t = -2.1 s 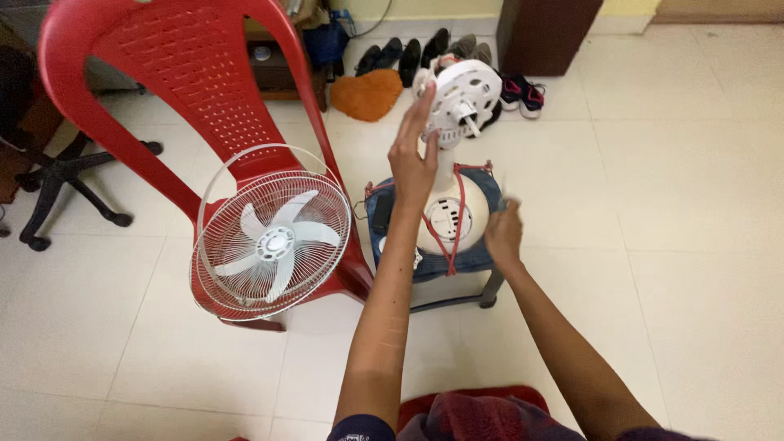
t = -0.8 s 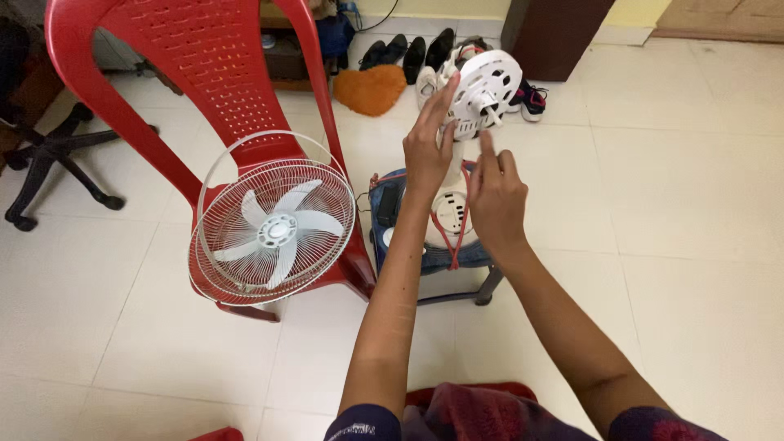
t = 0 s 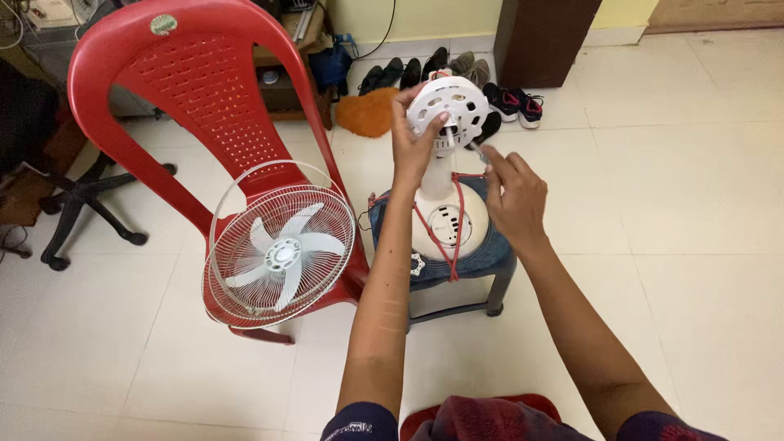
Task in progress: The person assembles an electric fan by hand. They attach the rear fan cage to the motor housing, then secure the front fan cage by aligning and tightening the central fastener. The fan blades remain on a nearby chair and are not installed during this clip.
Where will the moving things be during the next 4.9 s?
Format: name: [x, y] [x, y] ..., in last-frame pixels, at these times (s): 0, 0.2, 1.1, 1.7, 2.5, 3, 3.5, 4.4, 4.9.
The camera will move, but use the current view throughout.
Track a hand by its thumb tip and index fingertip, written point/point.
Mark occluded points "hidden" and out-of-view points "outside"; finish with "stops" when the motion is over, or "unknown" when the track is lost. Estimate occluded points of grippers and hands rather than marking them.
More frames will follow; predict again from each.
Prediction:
green-handled screwdriver: [480, 153] [480, 140] [478, 123] [483, 123] [481, 122] [493, 126] [480, 90] [487, 94] [471, 80]
left hand: [446, 114]/[424, 88] [445, 121]/[427, 92] [432, 129]/[422, 101] [433, 128]/[424, 99] [430, 125]/[418, 96] [438, 114]/[424, 102] [438, 110]/[424, 106] [435, 132]/[424, 107] [431, 124]/[419, 107]
right hand: [491, 165]/[482, 144] [497, 166]/[486, 141] [498, 144]/[484, 123] [504, 142]/[490, 127] [497, 139]/[479, 123] [505, 140]/[495, 117] [453, 110]/[481, 89] [452, 117]/[486, 108] [441, 124]/[482, 101]

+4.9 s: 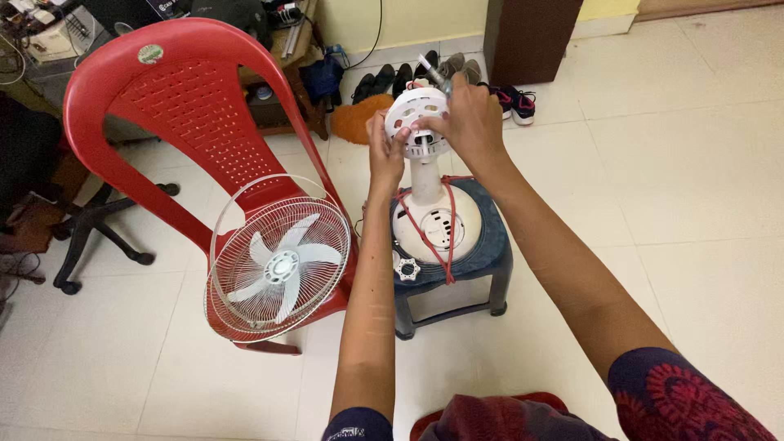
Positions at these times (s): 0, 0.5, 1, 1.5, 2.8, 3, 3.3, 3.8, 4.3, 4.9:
green-handled screwdriver: [441, 81] [431, 78] [434, 80] [447, 96] [436, 153] [451, 166] [455, 150] [464, 98] [458, 103] [459, 104]
left hand: [408, 127]/[396, 112] [410, 125]/[398, 111] [412, 119]/[388, 109] [422, 149]/[393, 107] [417, 168]/[416, 117] [431, 181]/[411, 132] [416, 171]/[404, 129] [404, 134]/[393, 125] [403, 142]/[394, 129] [392, 132]/[394, 130]
right hand: [416, 127]/[454, 101] [416, 123]/[450, 94] [430, 109]/[458, 88] [440, 121]/[458, 94] [447, 164]/[437, 125] [454, 175]/[446, 139] [451, 161]/[447, 138] [433, 104]/[461, 93] [412, 135]/[457, 99] [435, 129]/[458, 100]

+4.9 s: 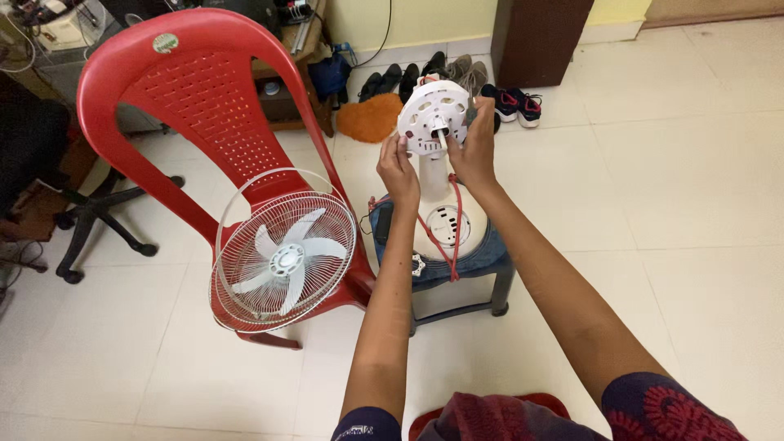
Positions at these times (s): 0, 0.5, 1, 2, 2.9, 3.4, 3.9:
green-handled screwdriver: [472, 108] [468, 109] [478, 86] [489, 141] [486, 207] [485, 236] [485, 236]
left hand: [403, 134]/[405, 131] [407, 136]/[407, 134] [430, 106]/[424, 99] [413, 115]/[410, 96] [413, 145]/[399, 127] [428, 143]/[401, 127] [409, 142]/[404, 128]
right hand: [445, 132]/[469, 104] [449, 134]/[471, 101] [442, 105]/[472, 92] [471, 137]/[482, 146] [472, 234]/[483, 209] [449, 147]/[475, 103] [462, 127]/[467, 112]

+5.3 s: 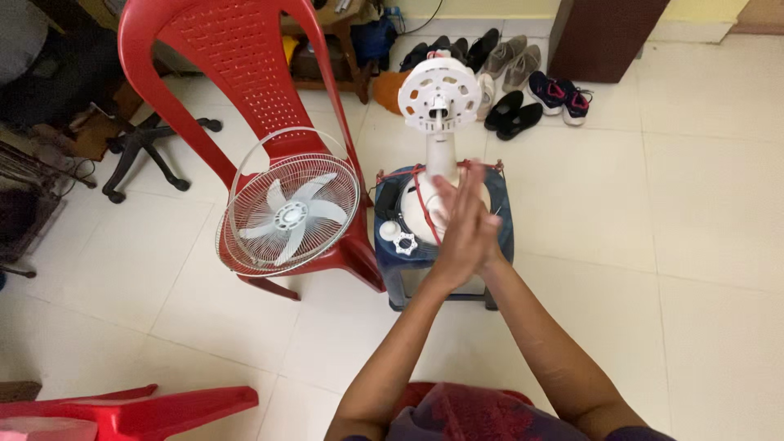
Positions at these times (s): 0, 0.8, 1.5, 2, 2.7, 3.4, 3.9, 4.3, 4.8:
rear wire fan cage with pale blue hub: [290, 216] [290, 216] [283, 216] [284, 217] [293, 202] [425, 166] [443, 122] [439, 105] [445, 94]
left hand: [497, 217]/[477, 168] [381, 216]/[383, 216] [273, 260]/[253, 282] [265, 266]/[276, 261] [192, 291]/[187, 251] [282, 196]/[289, 182] [345, 165]/[309, 143] [348, 154]/[305, 136] [356, 145]/[314, 127]
right hand: [490, 205]/[463, 164] [426, 208]/[428, 205] [392, 231]/[398, 238] [368, 249]/[369, 240] [399, 188]/[399, 172] [558, 169]/[554, 164] [573, 120]/[576, 110] [571, 98]/[570, 93] [572, 87]/[577, 79]

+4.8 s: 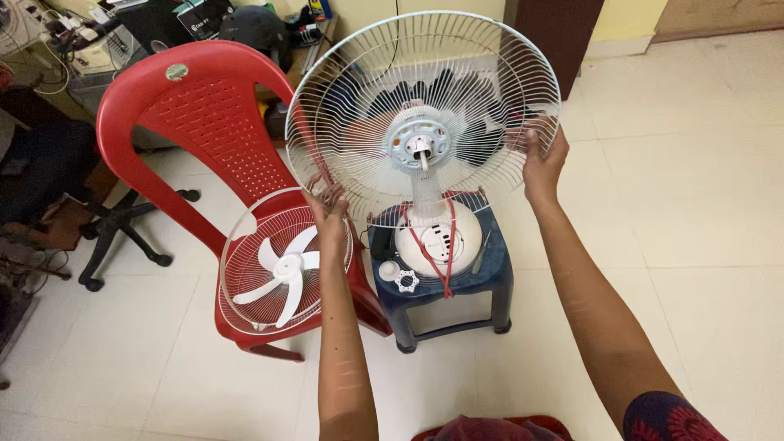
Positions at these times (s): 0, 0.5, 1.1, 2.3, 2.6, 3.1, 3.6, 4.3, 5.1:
left hand: [344, 200]/[302, 188] [350, 194]/[302, 187] [428, 181]/[401, 154] [426, 166]/[398, 140] [426, 165]/[399, 140] [426, 165]/[398, 139] [423, 165]/[398, 142] [427, 168]/[401, 144] [428, 172]/[412, 136]
right hand: [530, 125]/[532, 118] [530, 126]/[531, 121] [529, 125]/[526, 122] [528, 118]/[526, 115] [528, 122]/[527, 121] [529, 119]/[526, 115] [484, 128]/[510, 123] [432, 135]/[435, 137] [440, 134]/[436, 136]

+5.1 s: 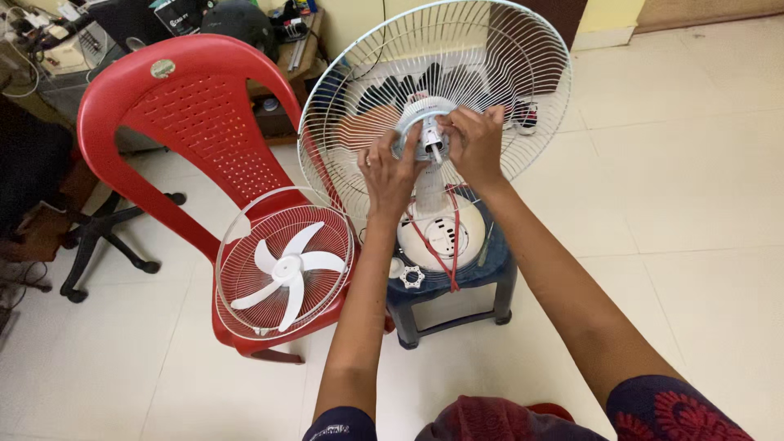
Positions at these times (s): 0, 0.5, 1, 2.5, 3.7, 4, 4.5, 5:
white star-shaped lock nut: [412, 277] [412, 277] [412, 277] [444, 218] [429, 144] stops
left hand: [430, 163]/[415, 127] [427, 162]/[416, 124] [411, 150]/[416, 120] [422, 153]/[422, 120] [424, 148]/[423, 115] stops
right hand: [445, 123]/[441, 126] [449, 125]/[443, 129] [445, 120]/[444, 128] [438, 228]/[455, 197] [428, 153]/[439, 125] [424, 155]/[446, 126] stops

